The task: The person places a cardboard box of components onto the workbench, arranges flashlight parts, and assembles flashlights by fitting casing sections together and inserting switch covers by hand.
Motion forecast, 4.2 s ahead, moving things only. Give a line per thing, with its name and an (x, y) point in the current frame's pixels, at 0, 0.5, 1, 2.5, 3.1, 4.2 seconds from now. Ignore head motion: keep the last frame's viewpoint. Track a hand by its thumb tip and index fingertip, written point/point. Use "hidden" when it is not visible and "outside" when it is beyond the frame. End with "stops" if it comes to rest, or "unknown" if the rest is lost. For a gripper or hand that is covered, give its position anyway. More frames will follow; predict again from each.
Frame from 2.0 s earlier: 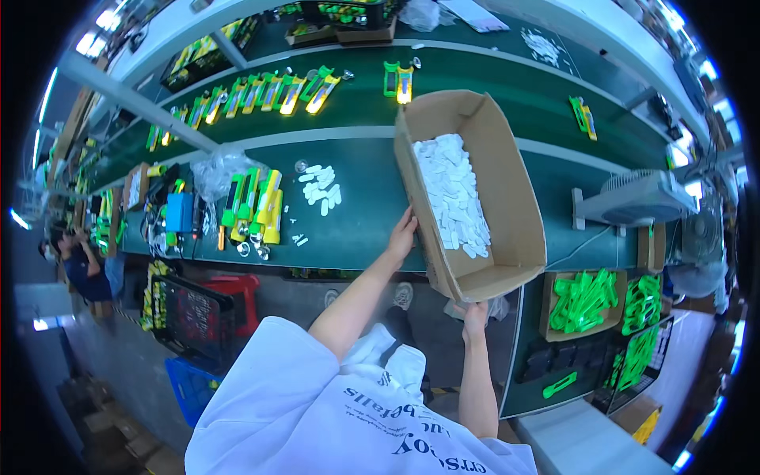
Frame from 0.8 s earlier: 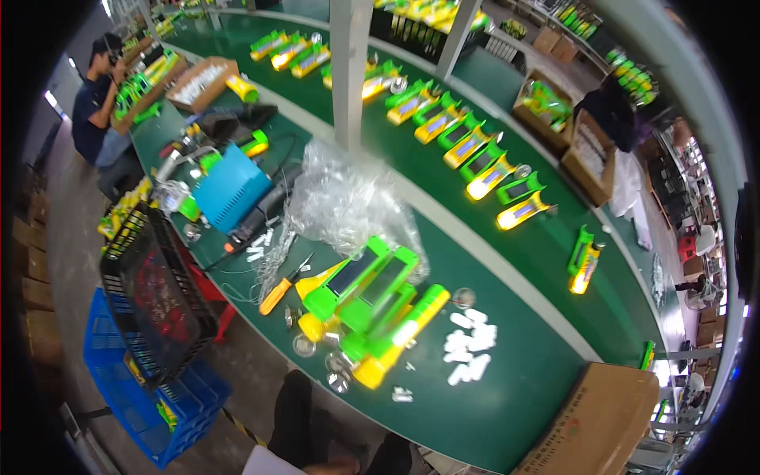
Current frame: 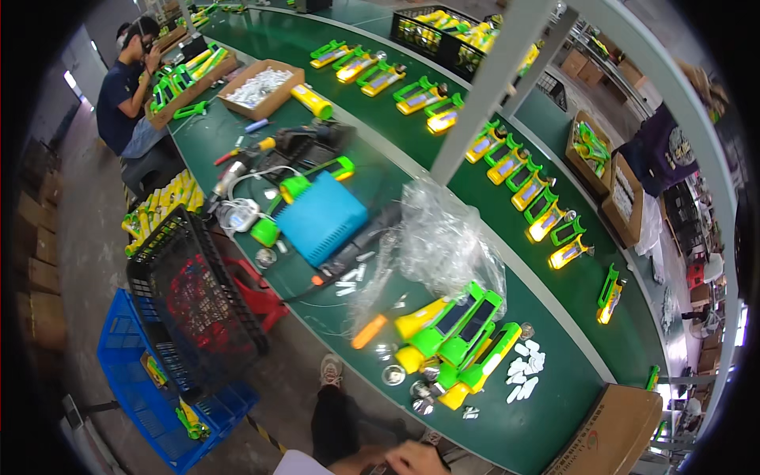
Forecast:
green and yellow open flashlight: (353, 64) (353, 64) (353, 64) (306, 63) (527, 383) (596, 435)
left hand: (405, 447)/(401, 445) (307, 398)/(310, 397) (243, 88)/(240, 106) (300, 95)/(289, 69) (458, 408)/(463, 362) (561, 406)/(555, 393)
right hand: (392, 460)/(392, 452) (404, 149)/(413, 156) (404, 137)/(410, 153) (405, 137)/(410, 150) (502, 382)/(488, 388) (512, 425)/(511, 421)

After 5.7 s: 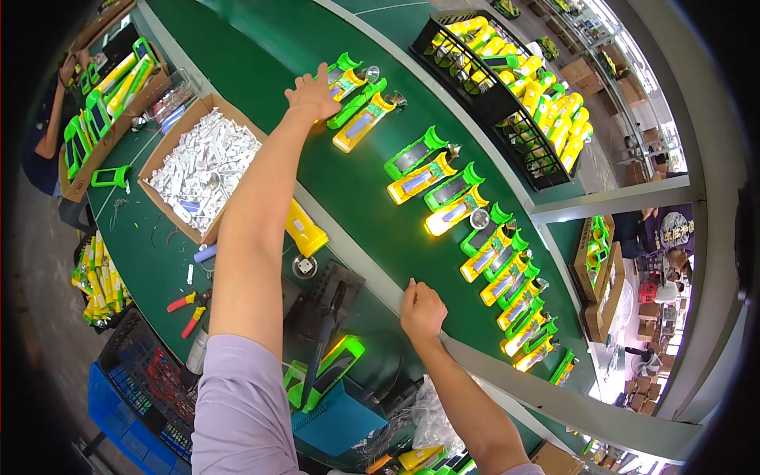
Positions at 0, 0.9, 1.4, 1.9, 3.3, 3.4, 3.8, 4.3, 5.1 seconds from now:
green and yellow open flashlight: (342, 81) (156, 243) outside outside (504, 461) (505, 464) (506, 474) stops
green and yellow open flashlight: (360, 116) (360, 116) (381, 112) (355, 122) (509, 473) (509, 473) outside hidden hidden
green and yellow open flashlight: (419, 170) (419, 170) (419, 170) (419, 170) (419, 170) (419, 170) (419, 170) (419, 170) (404, 129)
left hand: (337, 107)/(321, 65) (201, 286)/(160, 211) outside outside (487, 467)/(492, 449) (487, 469)/(494, 450) outside/(493, 464) outside/(394, 471) (387, 159)/(381, 107)
right hand: (411, 285)/(415, 298) (401, 232)/(411, 243) (363, 103)/(410, 102) (354, 117)/(364, 117) (500, 473)/(502, 474) (498, 473)/outside outside (486, 371)/(485, 372) (487, 369)/(486, 377)

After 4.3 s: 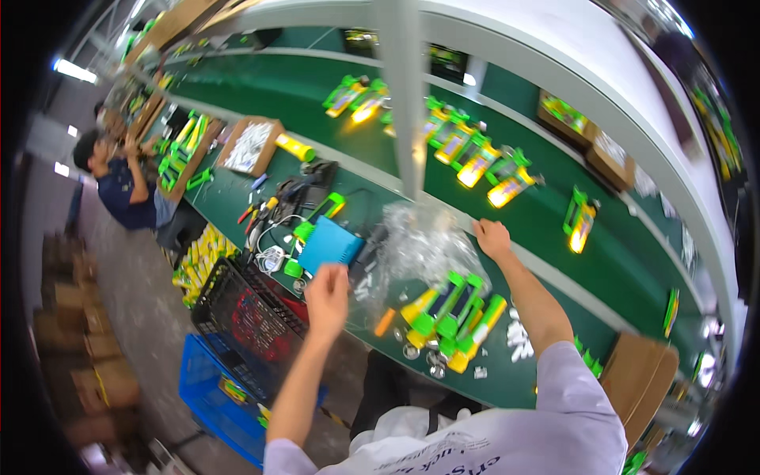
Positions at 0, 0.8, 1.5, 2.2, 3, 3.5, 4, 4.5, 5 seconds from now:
green and yellow open flashlight: (344, 96) (346, 91) (332, 94) (423, 275) (546, 347) hidden hidden hidden hidden
green and yellow open flashlight: (368, 103) (368, 103) (368, 103) (368, 103) (368, 103) (368, 103) (348, 95) (336, 101) (235, 285)
left hand: (344, 268)/(346, 270) (343, 111)/(328, 87) (335, 107)/(316, 95) (433, 318)/(415, 271) (526, 368)/(528, 346) (358, 200)/(362, 208) (352, 118)/(339, 88) (344, 112)/(325, 102) (260, 307)/(229, 290)
right hand: (478, 224)/(483, 231) (486, 229)/(492, 239) (477, 222)/(483, 234) (512, 223)/(505, 236) (549, 317)/(539, 328) (466, 213)/(472, 224) (466, 225)/(474, 230) (468, 222)/(476, 227) (385, 120)/(359, 101)

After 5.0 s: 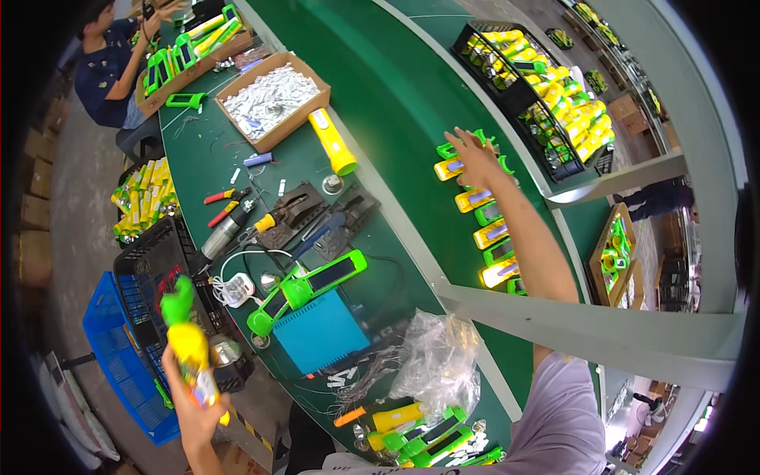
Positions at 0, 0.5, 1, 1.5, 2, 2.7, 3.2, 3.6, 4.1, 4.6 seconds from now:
green and yellow open flashlight: (190, 350) (177, 388) (178, 394) (353, 433) (456, 460) (448, 468) outside stops
green and yellow open flashlight: (458, 158) (460, 153) (457, 135) (558, 372) (482, 464) (483, 474) hidden hidden hidden hidden
green and yellow open flashlight: (477, 194) (477, 194) (477, 194) (477, 194) (477, 194) (477, 194) (477, 194) (477, 194) (481, 153) (458, 141)
left hand: (225, 396)/(178, 339) (211, 425)/(170, 384) (210, 425)/(173, 390) (351, 472)/(341, 419) outside/(447, 452) outside/(438, 461) (438, 408)/(435, 405) (439, 189)/(447, 150) (461, 171)/(469, 129) (460, 162)/(438, 126)
right hand: (467, 180)/(455, 136) (458, 169)/(441, 148) (454, 157)/(436, 149) (524, 400)/(520, 389) outside/(451, 472) outside (489, 346)/(486, 355) (485, 346)/(483, 360) (489, 351)/(486, 364) (487, 345)/(484, 356)

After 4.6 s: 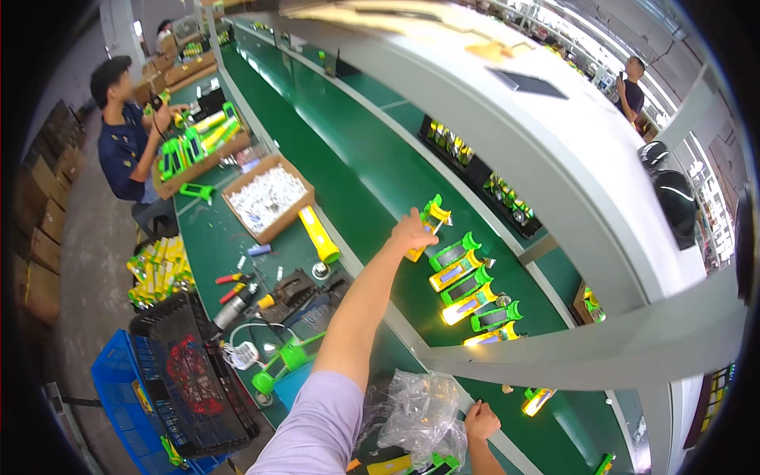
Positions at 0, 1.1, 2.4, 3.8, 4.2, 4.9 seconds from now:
green and yellow open flashlight: (426, 226) outside hidden hidden hidden hidden
green and yellow open flashlight: (455, 262) (455, 262) (455, 262) (433, 241) (420, 237) (414, 397)
green and yellow open flashlight: (494, 327) (494, 327) (494, 327) (483, 314) (475, 308) (512, 403)
left hand: (431, 243)/(410, 214) outside (380, 358)/(372, 355) (427, 262)/(415, 225) (421, 260)/(401, 237) (406, 429)/(397, 376)
right hand: (478, 401)/(477, 412) outside (478, 399)/(475, 406) (490, 283)/(520, 295) (468, 284)/(505, 277) (501, 396)/(519, 373)

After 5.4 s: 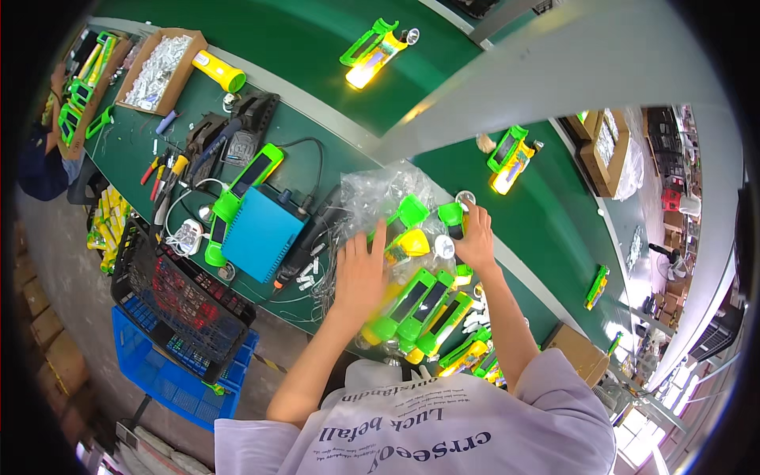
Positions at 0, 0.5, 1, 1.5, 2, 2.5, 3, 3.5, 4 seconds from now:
green and yellow open flashlight: (465, 354) (465, 354) (465, 354) (465, 354) (465, 354) (465, 354) (465, 354) (471, 349) (485, 347)
green and yellow open flashlight: (372, 55) (371, 46) (385, 48) (298, 226) (393, 282) (399, 242) (401, 248) stops
green and yellow open flashlight: (509, 159) (509, 159) (509, 159) (513, 152) (508, 144) (525, 186) (534, 355) (513, 390) (456, 368)
left hand: (382, 271)/(379, 225) (384, 80)/(357, 34) (390, 70)/(366, 38) (319, 271)/(261, 210) (390, 312)/(365, 263) (402, 273)/(413, 229) (413, 396)/(415, 386) (445, 370)/(468, 354) (430, 368)/(434, 365)
right hand: (449, 237)/(468, 200) (442, 185)/(456, 163) (430, 169)/(432, 163) (492, 141)/(527, 146) (487, 156)/(502, 151) (524, 187)/(518, 187) (535, 361)/(532, 353) (506, 406)/(507, 377) (446, 380)/(454, 377)

